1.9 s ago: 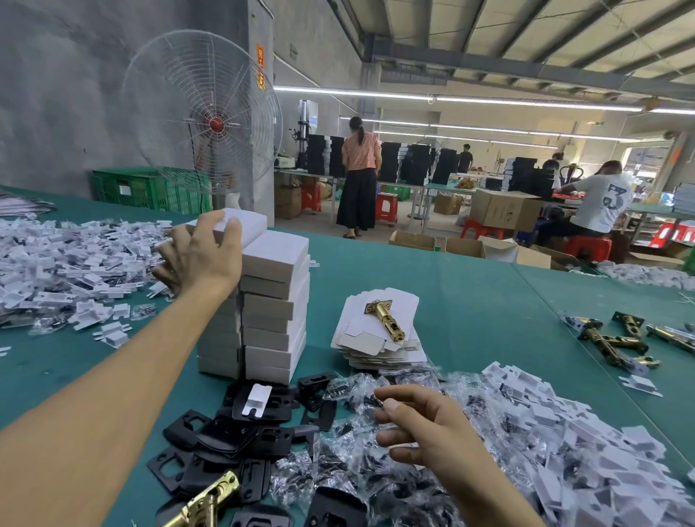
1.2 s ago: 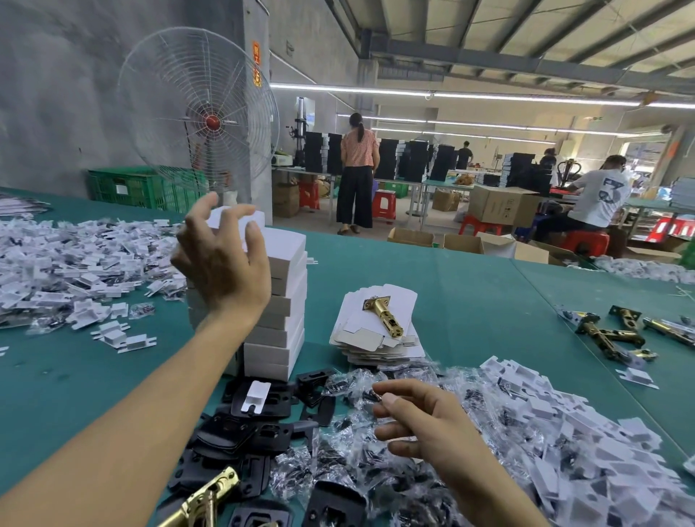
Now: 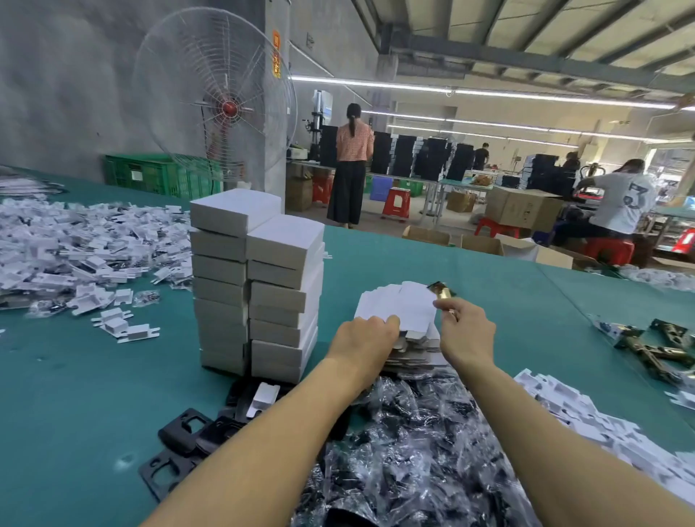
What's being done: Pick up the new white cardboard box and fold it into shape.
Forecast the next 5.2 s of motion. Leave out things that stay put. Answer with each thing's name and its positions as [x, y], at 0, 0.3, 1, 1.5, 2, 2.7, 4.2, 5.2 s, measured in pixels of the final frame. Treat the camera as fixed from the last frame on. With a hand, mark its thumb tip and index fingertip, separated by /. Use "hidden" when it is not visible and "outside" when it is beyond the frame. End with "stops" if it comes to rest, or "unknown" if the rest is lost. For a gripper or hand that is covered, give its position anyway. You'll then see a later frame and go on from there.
white cardboard box: [397, 308] [393, 290] [412, 308] [421, 359] [417, 383] [391, 429] [407, 421] [438, 443]
golden lock latch: [443, 296] [438, 298] [424, 304] [404, 312] stops
left hand: [360, 342]/[381, 330] [359, 310]/[374, 305] [377, 339]/[381, 327] [453, 401]/[375, 285] [416, 454]/[399, 301] [438, 433]/[467, 377] [412, 313]/[423, 329] [441, 362]/[419, 390]
right hand: [453, 312]/[434, 303] [444, 314]/[430, 303] [434, 287]/[419, 304] [417, 372]/[393, 392] [430, 383]/[426, 347] [399, 419]/[422, 369] [444, 364]/[437, 357] [479, 352]/[453, 387]

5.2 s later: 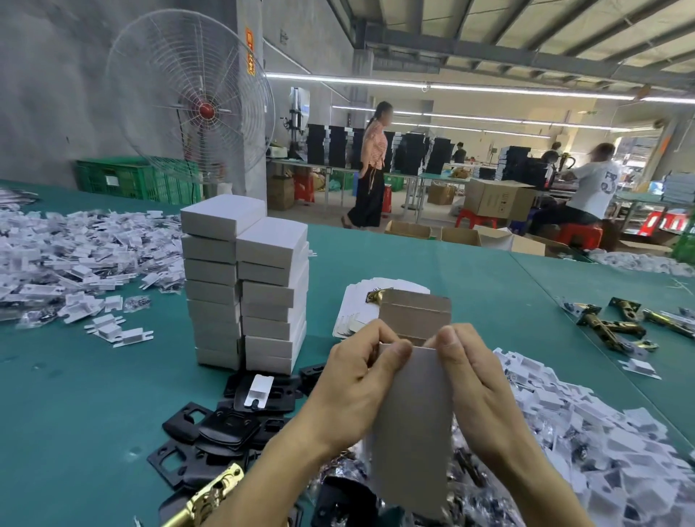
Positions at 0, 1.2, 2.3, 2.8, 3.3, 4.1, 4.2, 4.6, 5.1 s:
white cardboard box: [413, 407] [410, 358] [399, 368] [390, 365] [394, 375] [385, 375] [385, 372] [389, 377] [394, 374]
left hand: [412, 340]/[396, 366] [409, 419]/[400, 328] [419, 410]/[399, 307] [410, 396]/[392, 297] [414, 402]/[403, 320] [406, 395]/[395, 323] [406, 395]/[395, 322] [407, 398]/[398, 329] [410, 403]/[400, 319]
right hand: [443, 330]/[425, 362] [455, 314]/[431, 297] [420, 355]/[425, 354] [419, 348]/[402, 326] [428, 362]/[418, 340] [420, 357]/[412, 350] [423, 355]/[412, 348] [426, 362]/[414, 350] [429, 354]/[421, 344]

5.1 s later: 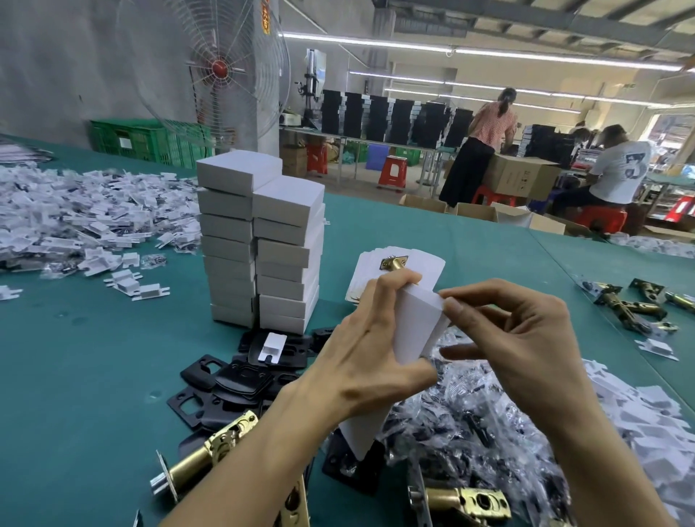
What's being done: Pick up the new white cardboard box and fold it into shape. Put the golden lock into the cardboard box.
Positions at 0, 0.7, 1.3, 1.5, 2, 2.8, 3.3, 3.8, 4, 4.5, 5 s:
white cardboard box: [410, 331] [389, 325] [387, 323] [389, 320] [433, 276] [377, 243] [396, 280] [412, 318] [408, 312] [415, 379] [415, 353]
golden lock latch: [460, 502] [460, 502] [460, 502] [460, 502] [460, 502] [450, 504] [460, 379] [491, 340] [506, 321] [477, 317] [443, 313]
left hand: [425, 361]/[419, 279] [431, 343]/[392, 277] [428, 332]/[401, 278] [428, 327]/[402, 287] [450, 307]/[387, 264] [386, 292]/[359, 225] [399, 326]/[374, 251] [419, 376]/[406, 301] [412, 366]/[422, 331] [421, 404]/[440, 374] [416, 385]/[442, 353]
right hand: [449, 313]/[440, 303] [410, 321]/[402, 308] [405, 322]/[396, 309] [399, 323]/[396, 304] [448, 295]/[481, 249] [443, 509]/[437, 487] [449, 352]/[451, 356] [492, 325]/[481, 296] [509, 298]/[530, 267] [472, 307]/[498, 267] [441, 298]/[452, 290]

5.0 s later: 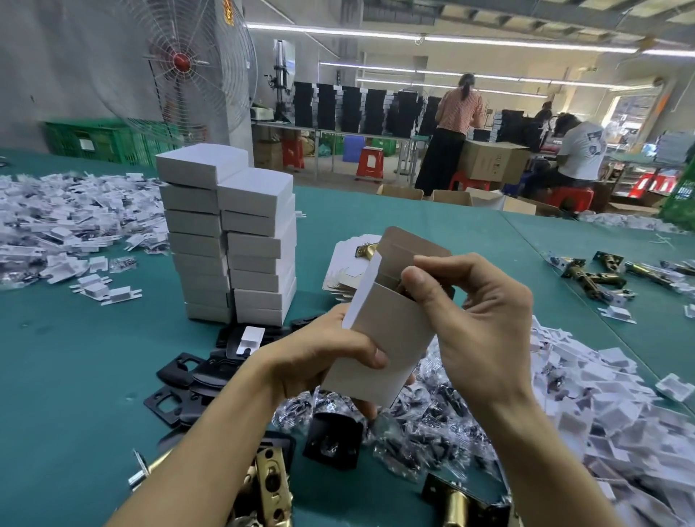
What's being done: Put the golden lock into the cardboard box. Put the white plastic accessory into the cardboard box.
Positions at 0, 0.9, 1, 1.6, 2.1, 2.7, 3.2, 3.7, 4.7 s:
white cardboard box: [386, 331] [341, 264] [338, 265] [354, 269] [355, 269] [337, 260] [345, 264] [298, 228] [300, 215]
golden lock latch: [406, 289] hidden hidden hidden [362, 265] [334, 276] hidden hidden hidden
white plastic accessory: hidden hidden hidden [515, 316] [453, 292] [340, 219] [355, 243] hidden hidden
left hand: [387, 361]/[412, 330] [371, 304]/[379, 269] [372, 305]/[378, 270] [379, 317]/[370, 283] [387, 322]/[375, 292] [367, 279]/[349, 257] [366, 285]/[356, 279] [323, 257]/[309, 247] [322, 251]/[308, 235]
right hand: [405, 275]/[413, 266] [517, 352]/[493, 330] [515, 354]/[495, 333] [508, 319]/[498, 309] [433, 272]/[444, 276] [358, 208]/[370, 214] [351, 224]/[362, 232] [374, 273]/[374, 281] [314, 335]/[325, 314]

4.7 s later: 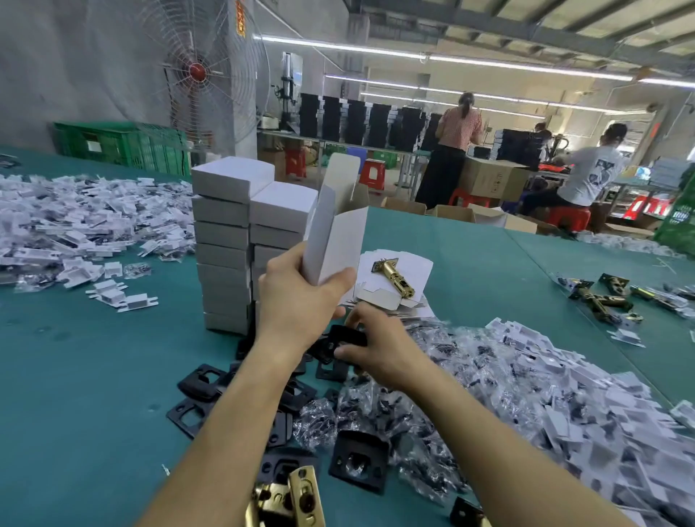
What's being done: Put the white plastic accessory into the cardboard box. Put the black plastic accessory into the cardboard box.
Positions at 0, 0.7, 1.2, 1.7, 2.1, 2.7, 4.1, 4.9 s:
white cardboard box: [335, 234] [360, 267] [374, 274] [363, 284] [372, 292] [341, 277] [385, 314] [384, 307]
black plastic plate: [345, 337] [405, 373] [405, 249] [378, 265] [383, 274] hidden hidden hidden
left hand: [353, 269]/[343, 253] [374, 315]/[365, 284] [381, 325]/[381, 293] [385, 328]/[379, 305] [388, 336]/[386, 311] [358, 319]/[344, 296] [400, 360]/[387, 327] [403, 346]/[391, 315]
right hand: [337, 351]/[348, 330] [398, 373]/[404, 366] [422, 251]/[419, 237] [376, 260]/[368, 263] [396, 260]/[384, 261] [441, 334]/[434, 323] [395, 265]/[397, 266] [419, 282]/[416, 263]

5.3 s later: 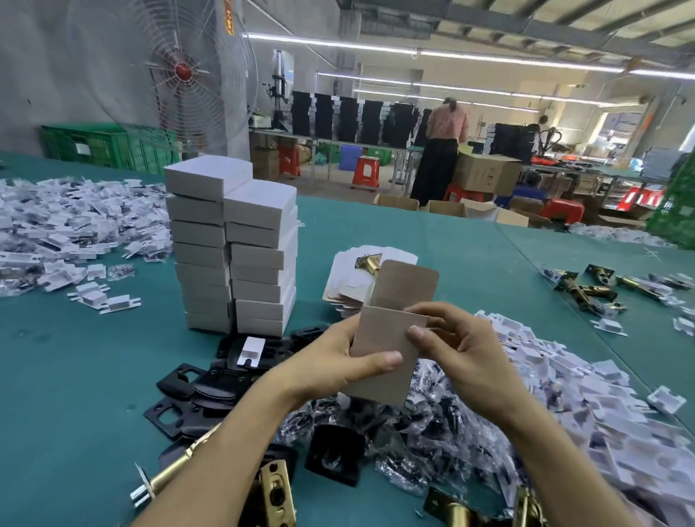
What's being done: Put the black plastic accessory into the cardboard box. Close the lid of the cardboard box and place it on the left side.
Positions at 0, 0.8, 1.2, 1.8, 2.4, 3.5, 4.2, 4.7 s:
white cardboard box: [388, 342] [383, 359] [386, 363] [382, 364] [379, 364] [376, 364] [397, 297] [397, 293]
left hand: [404, 358]/[404, 326] [395, 343]/[385, 315] [387, 323]/[381, 318] [368, 317]/[374, 309] [365, 315]/[371, 310] [382, 331]/[377, 316] [375, 287]/[362, 296] [371, 284]/[357, 294]
right hand: [410, 331]/[403, 314] [399, 343]/[401, 289] [407, 325]/[398, 312] [408, 328]/[408, 322] [402, 330]/[396, 321] [386, 353]/[383, 325] [410, 308]/[421, 279] [385, 319]/[437, 269]

